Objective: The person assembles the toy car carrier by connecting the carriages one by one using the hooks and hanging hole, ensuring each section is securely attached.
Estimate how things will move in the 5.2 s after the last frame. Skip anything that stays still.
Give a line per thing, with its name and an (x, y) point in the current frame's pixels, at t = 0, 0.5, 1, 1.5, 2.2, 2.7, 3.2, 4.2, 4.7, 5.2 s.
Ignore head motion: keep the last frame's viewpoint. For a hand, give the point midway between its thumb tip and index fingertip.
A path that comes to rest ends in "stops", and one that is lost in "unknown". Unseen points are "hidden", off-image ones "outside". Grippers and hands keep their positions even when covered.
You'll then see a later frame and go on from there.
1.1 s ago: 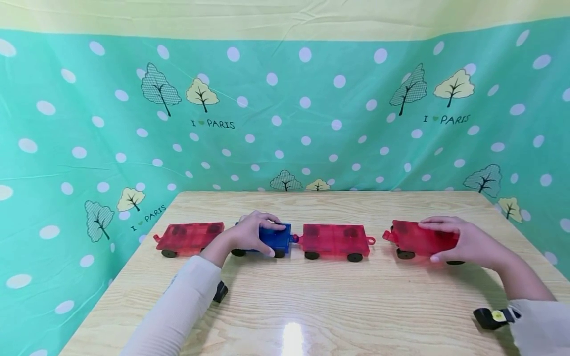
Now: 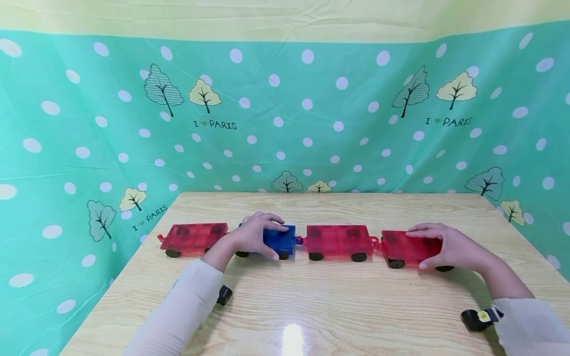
blue toy carriage: (272, 240) (265, 237) (265, 237) (265, 237) (265, 237) (265, 237) (265, 237) (252, 236) (254, 232) (259, 232)
left hand: (281, 244) (293, 235) (309, 235) (325, 240) (347, 242) (352, 246) (354, 244) (341, 242) (343, 239) (349, 244)

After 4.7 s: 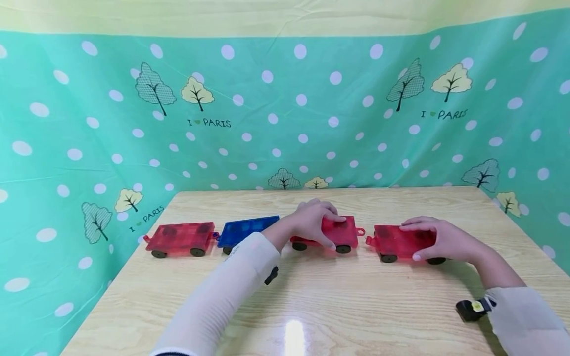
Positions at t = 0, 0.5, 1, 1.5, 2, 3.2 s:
blue toy carriage: (248, 231) (253, 231) (254, 231) (258, 232) (263, 234) (263, 234)
red toy carriage: (329, 231) (334, 237) stops

